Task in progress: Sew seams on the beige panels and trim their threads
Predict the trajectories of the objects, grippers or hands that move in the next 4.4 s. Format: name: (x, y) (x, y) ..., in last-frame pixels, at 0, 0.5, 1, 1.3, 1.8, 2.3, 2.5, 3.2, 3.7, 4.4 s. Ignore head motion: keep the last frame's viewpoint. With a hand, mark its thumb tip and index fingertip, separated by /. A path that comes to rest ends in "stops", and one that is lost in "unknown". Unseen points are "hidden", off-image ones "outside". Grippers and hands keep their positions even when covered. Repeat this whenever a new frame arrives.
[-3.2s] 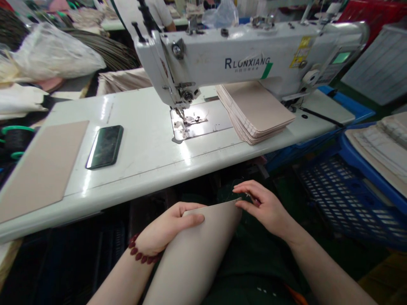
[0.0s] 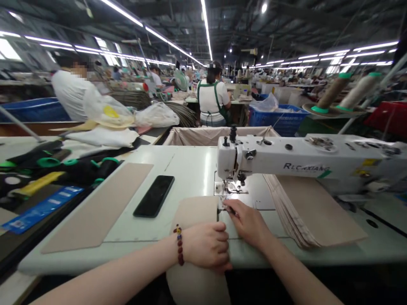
beige panel: (198, 258) (201, 240) (206, 235) (207, 232) (207, 226) stops
left hand: (232, 268)/(219, 261) (224, 232)/(224, 207) (222, 226)/(228, 205) (222, 226)/(224, 196) (218, 217)/(220, 193) (219, 216)/(221, 193) (219, 216)/(221, 192) (219, 215)/(221, 189) (221, 212)/(223, 190) (221, 212)/(223, 190)
right hand: (233, 214)/(224, 203) (234, 206)/(223, 193) (237, 209)/(225, 195) stops

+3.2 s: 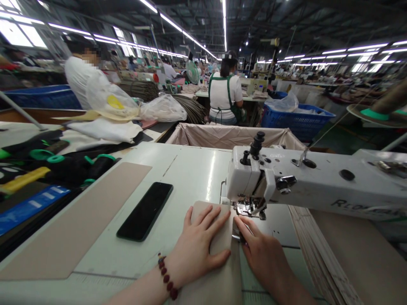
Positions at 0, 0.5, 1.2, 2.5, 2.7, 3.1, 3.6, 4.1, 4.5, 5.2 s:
beige panel: (212, 263) (210, 266) (211, 265) (212, 263) (212, 255) (209, 240) (212, 225) (213, 205) (214, 193) (216, 178)
left hand: (226, 251)/(231, 214) (229, 246)/(233, 214) (229, 245)/(233, 213) (225, 238)/(231, 214) (225, 236)/(230, 214) unknown

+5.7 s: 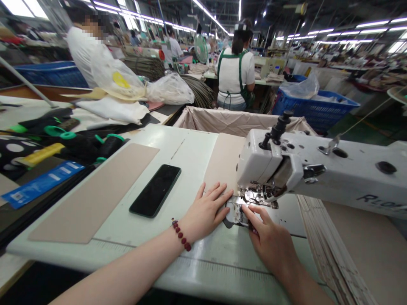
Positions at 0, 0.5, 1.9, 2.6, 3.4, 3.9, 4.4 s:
beige panel: (225, 161) (224, 161) (200, 237) outside outside (234, 275) (235, 272)
thread snips: (249, 226) (249, 226) (256, 224) (270, 295) outside outside outside
left hand: (230, 209)/(235, 192) (229, 208)/(237, 193) outside/(219, 272) outside/(147, 284) (154, 257)/(165, 246) (158, 292)/(183, 285) outside/(306, 296)
right hand: (257, 227)/(244, 207) (256, 227)/(244, 207) (256, 225)/(250, 210) outside/(247, 297) outside outside outside

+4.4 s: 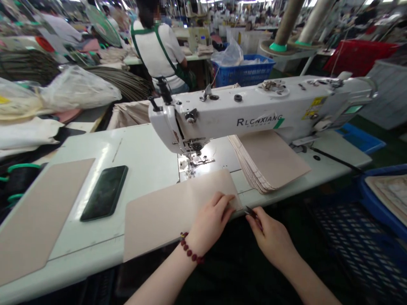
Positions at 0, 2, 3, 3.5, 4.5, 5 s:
beige panel: (183, 212) hidden (23, 225) stops
beige panel: (272, 157) (272, 157) (207, 229) (180, 228) (185, 215) (186, 214)
thread snips: (253, 215) hidden hidden (192, 182) (197, 183) (198, 183)

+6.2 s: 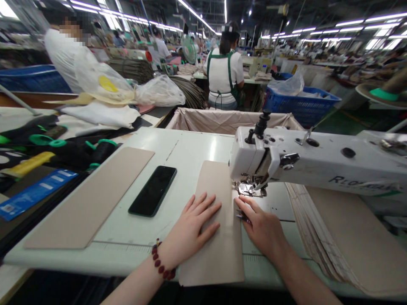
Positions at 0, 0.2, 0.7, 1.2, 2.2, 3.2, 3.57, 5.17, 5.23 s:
beige panel: (215, 212) (215, 203) (217, 185) (218, 171) (219, 158) (221, 160) (218, 159) (224, 250) (223, 250)
left hand: (218, 224)/(222, 204) (218, 224)/(223, 204) (219, 228)/(224, 207) (224, 230)/(230, 206) (228, 210)/(228, 187) (166, 189)/(151, 173) (223, 195)/(219, 173) (243, 297)/(248, 258) (243, 293)/(249, 258)

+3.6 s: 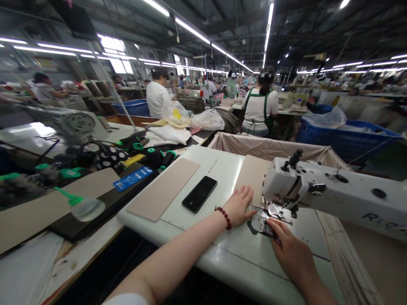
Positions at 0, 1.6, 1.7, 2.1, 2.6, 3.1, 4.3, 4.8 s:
beige panel: (253, 178) (254, 252) (253, 252) (251, 250) (257, 255) (255, 253) (168, 187) (167, 187)
beige panel: (378, 267) (378, 267) (378, 267) (378, 267) (378, 267) (378, 267) (378, 267) (320, 275)
thread snips: (275, 238) hidden hidden outside outside outside hidden hidden
left hand: (255, 209)/(253, 190) outside/(276, 270) (269, 302)/(277, 271) outside/(327, 295) outside outside (169, 174)/(167, 172) unknown

